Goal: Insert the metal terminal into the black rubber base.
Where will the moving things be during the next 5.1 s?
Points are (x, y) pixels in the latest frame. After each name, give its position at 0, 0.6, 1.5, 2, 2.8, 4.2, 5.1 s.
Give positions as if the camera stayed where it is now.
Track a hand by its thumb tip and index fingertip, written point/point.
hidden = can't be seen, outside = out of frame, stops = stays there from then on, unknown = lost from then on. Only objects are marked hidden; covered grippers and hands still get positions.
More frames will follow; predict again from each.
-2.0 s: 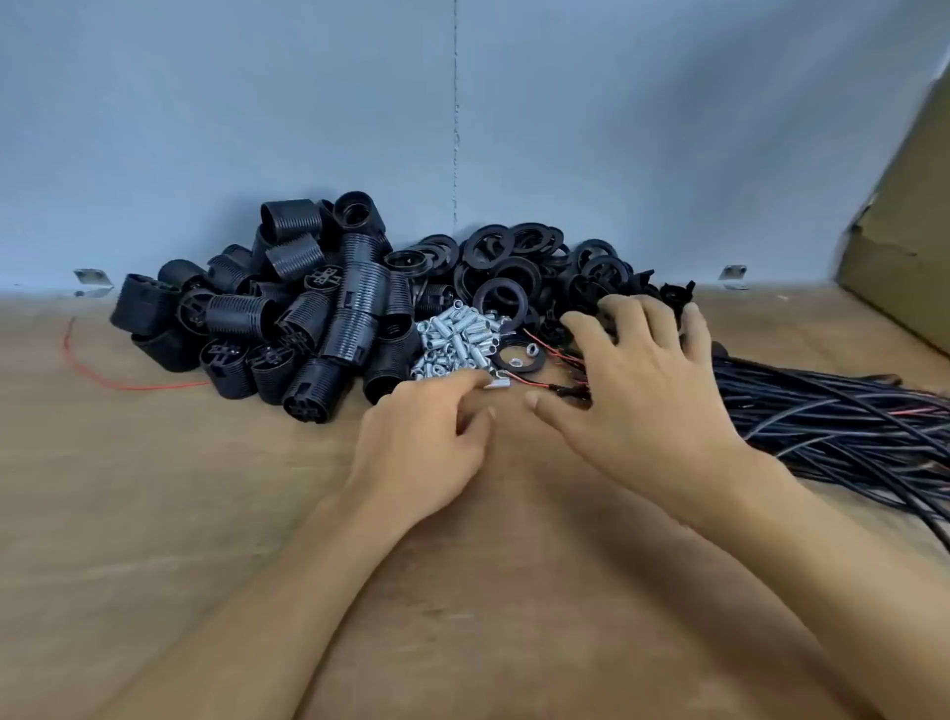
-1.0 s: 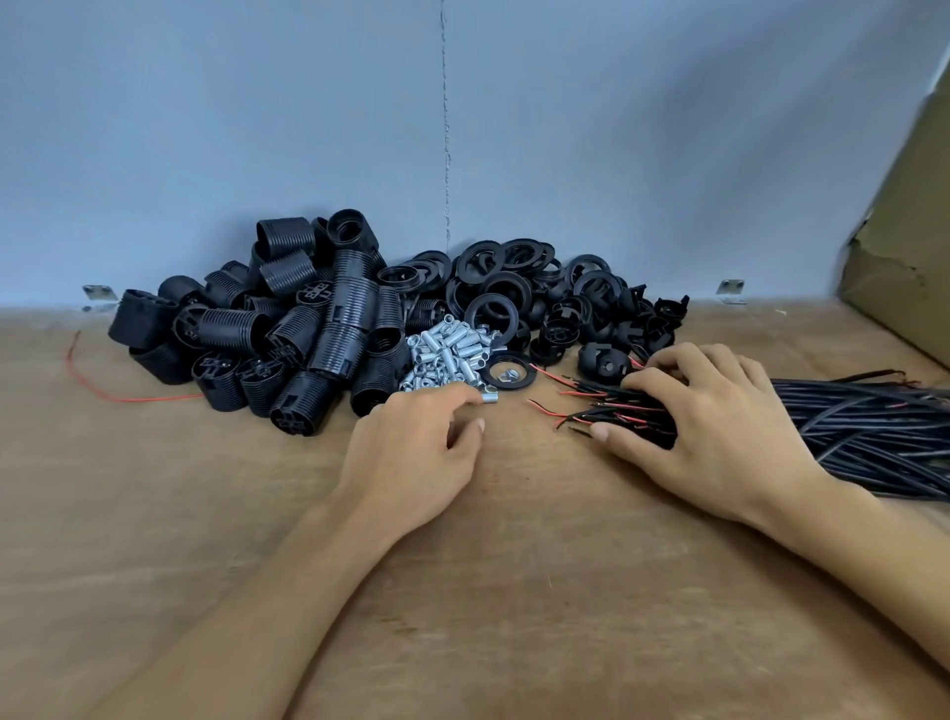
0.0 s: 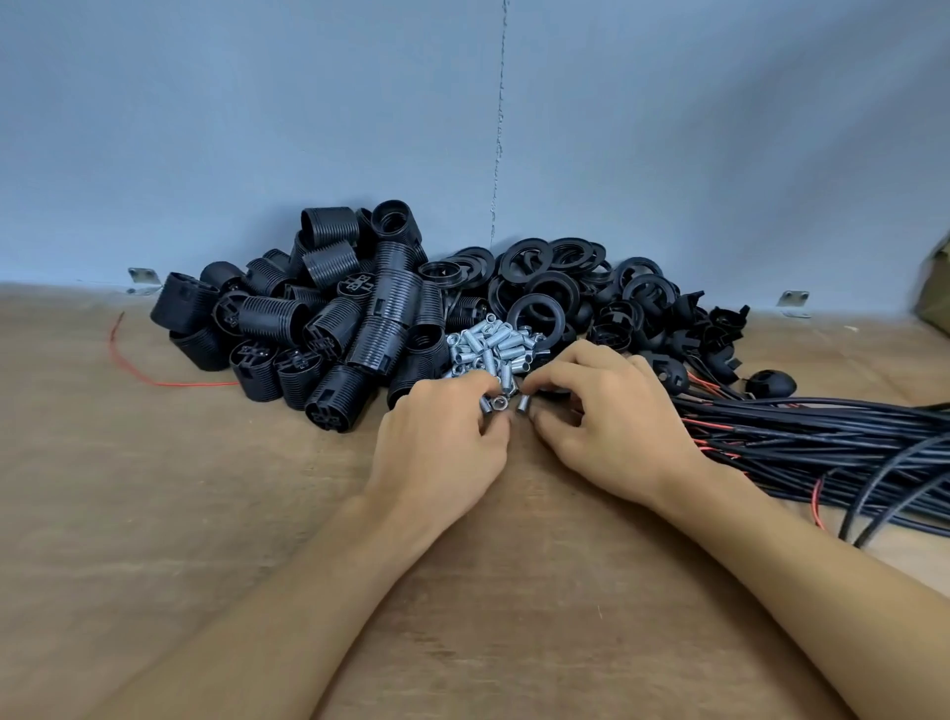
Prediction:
silver threaded metal tube: (524, 402) (523, 403) (522, 376) (527, 371) (536, 379) (527, 379) (526, 377)
small silver nut: (499, 402) (501, 392) (503, 374) (511, 371) (521, 376) stops
left hand: (506, 403)/(505, 390) (509, 399)/(514, 399) (496, 372)/(503, 367) (510, 384)/(515, 362) (521, 393)/(523, 367) (475, 348)/(510, 337) (465, 343)/(519, 364)
right hand: (536, 404)/(519, 384) (533, 404)/(537, 396) (530, 388)/(533, 374) (532, 382)/(534, 368) (552, 348)/(539, 381) (540, 376)/(535, 377) (542, 374)/(542, 381)

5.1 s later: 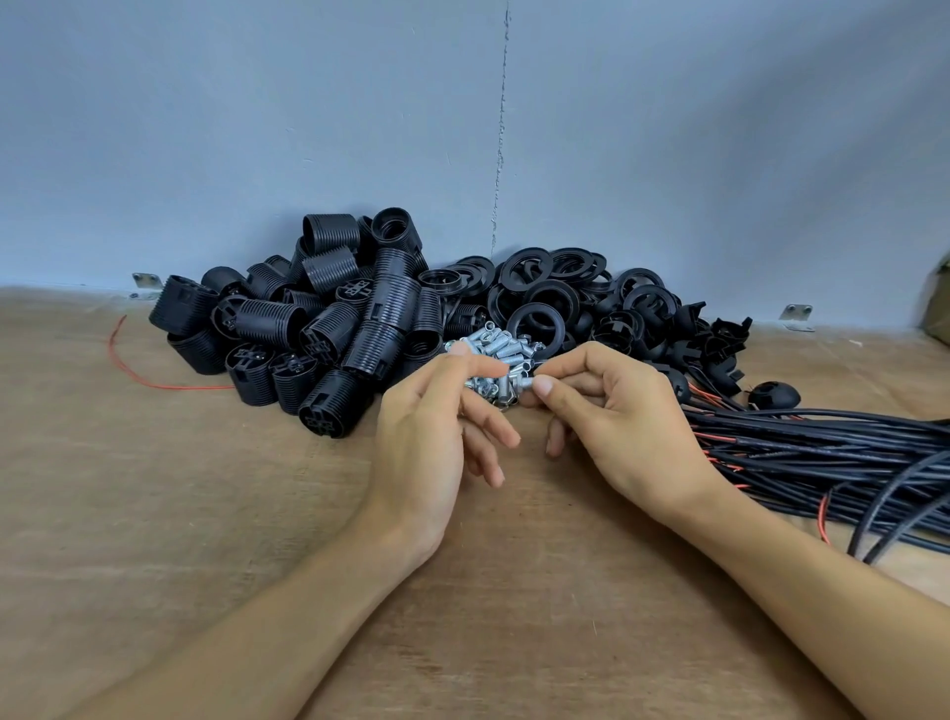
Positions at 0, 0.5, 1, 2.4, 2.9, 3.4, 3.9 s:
silver threaded metal tube: (524, 383) (525, 385) (525, 383) (526, 383) (520, 391) (516, 385) (505, 382)
left hand: (462, 346)/(516, 369) (460, 342)/(511, 342) (466, 341)/(513, 345) (474, 360)/(505, 363) (520, 401)/(521, 377) (512, 393)/(510, 372) (515, 387)/(501, 376)
right hand: (540, 380)/(540, 387) (541, 381)/(539, 388) (542, 379)/(542, 388) (543, 378)/(543, 387) (534, 370)/(535, 402) (565, 348)/(555, 351) (602, 366)/(592, 343)

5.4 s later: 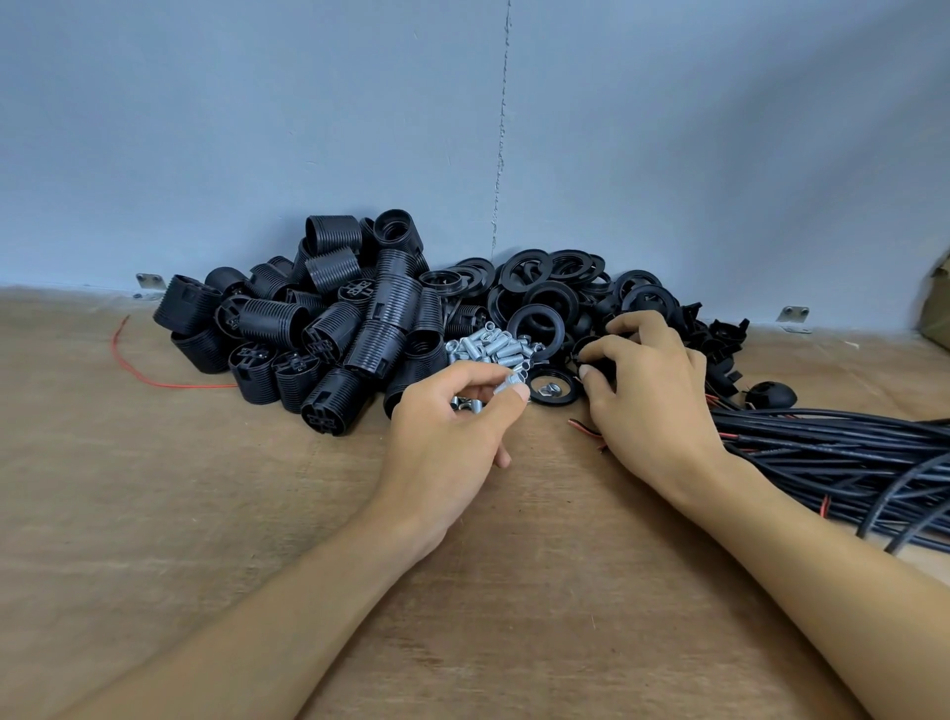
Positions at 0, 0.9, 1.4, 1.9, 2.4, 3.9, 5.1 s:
black dome-shaped base cap: (601, 374) (635, 342) (614, 354) (549, 364) (533, 379) (539, 386) (536, 374)
left hand: (519, 384)/(520, 376) (516, 385)/(507, 377) (520, 388)/(514, 379) (503, 390)/(513, 371) (500, 386)/(510, 369) (502, 393)/(515, 372) (500, 382)/(508, 360)
right hand: (590, 366)/(583, 355) (603, 324)/(600, 330) (596, 343)/(600, 329) (548, 347)/(554, 336) (539, 378)/(522, 349) (540, 378)/(554, 402) (534, 349)/(526, 389)

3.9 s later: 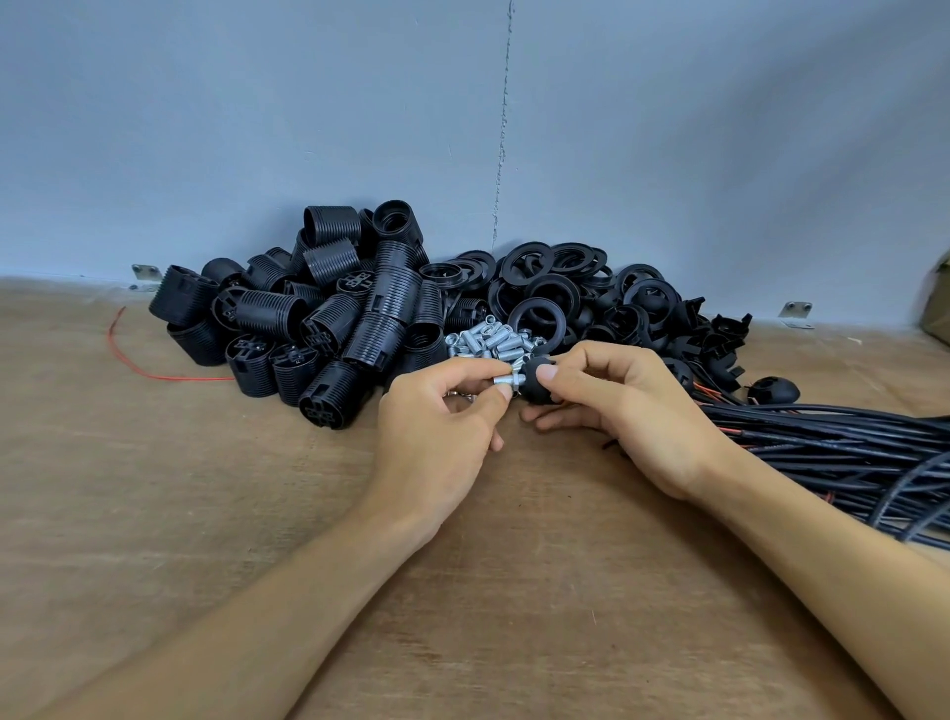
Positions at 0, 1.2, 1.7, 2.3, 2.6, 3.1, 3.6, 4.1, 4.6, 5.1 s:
right hand: (541, 371)/(554, 396) (535, 342)/(527, 382) (537, 331)/(526, 380) (539, 326)/(515, 377) (540, 340)/(512, 364) (549, 364)/(522, 359) (548, 366)/(526, 354) (557, 318)/(544, 369) (549, 334)/(543, 384) (546, 341)/(538, 388)

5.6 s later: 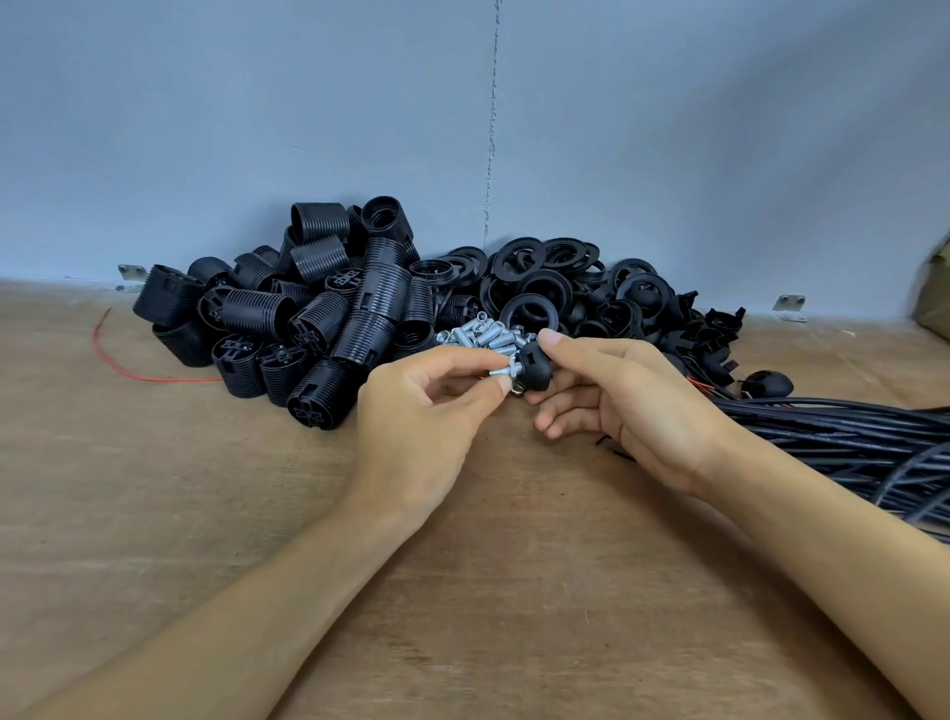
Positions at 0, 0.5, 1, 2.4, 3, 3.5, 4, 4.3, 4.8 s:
silver threaded metal tube: (502, 371) (503, 365) (499, 372) (499, 366) (496, 364) (502, 371) (503, 374) (505, 369) (523, 381)
left hand: (503, 380)/(510, 359) (497, 367)/(499, 366) (503, 379)/(499, 362) (501, 380)/(502, 360) (499, 378)/(500, 360) (503, 380)/(508, 365) (504, 384)/(507, 372) (497, 374)/(506, 366) (519, 384)/(529, 378)
right hand: (538, 334)/(534, 381) (540, 360)/(519, 353) (540, 358)/(521, 366) (540, 333)/(542, 389) (560, 304)/(530, 390) (553, 314)/(547, 396) (588, 286)/(504, 344) (534, 339)/(574, 427) (539, 330)/(553, 428)

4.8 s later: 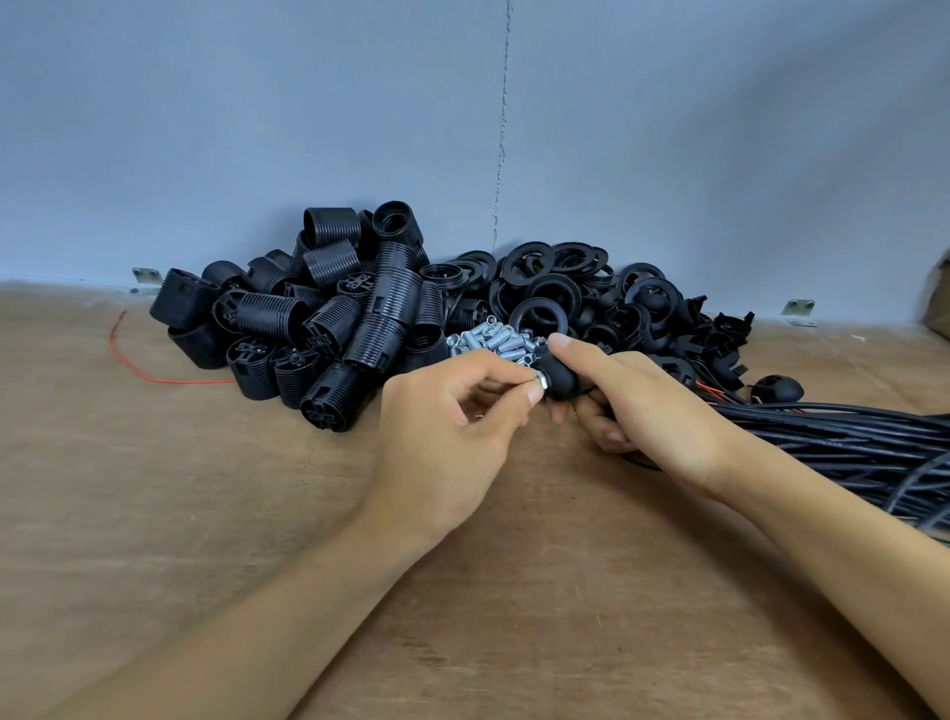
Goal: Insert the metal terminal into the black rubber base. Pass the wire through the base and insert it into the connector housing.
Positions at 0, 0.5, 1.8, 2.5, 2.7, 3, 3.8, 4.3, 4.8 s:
silver threaded metal tube: (534, 384) hidden hidden (512, 373) (513, 374) (512, 379) (498, 386) (501, 383) (505, 378)
small silver nut: (542, 382) hidden hidden (520, 374) (518, 373) (518, 378) (504, 388) (507, 385) (510, 379)
black dome-shaped base cap: (558, 371) (529, 385) hidden (540, 374) (535, 368) (536, 374) (521, 394) (524, 391) (556, 389)
black threaded connector housing: (393, 294) (393, 294) (394, 279) (615, 312) (616, 341) (588, 362) (565, 413) stops
black cable with red wire: hidden hidden hidden hidden hidden hidden hidden (808, 429) (792, 389)
left hand: (530, 388)/(541, 381) (548, 405)/(517, 381) (481, 418)/(495, 397) (514, 378)/(526, 354) (509, 376)/(519, 360) (507, 384)/(523, 370) (488, 375)/(517, 384) (492, 373)/(516, 380) (533, 359)/(539, 388)
right hand: (551, 334)/(564, 431) (529, 354)/(559, 424) (380, 247)/(393, 270) (641, 301)/(597, 299) (635, 328)/(596, 323) (604, 336)/(566, 347) (624, 433)/(619, 413) (687, 391)/(661, 396) (602, 320)/(572, 303)

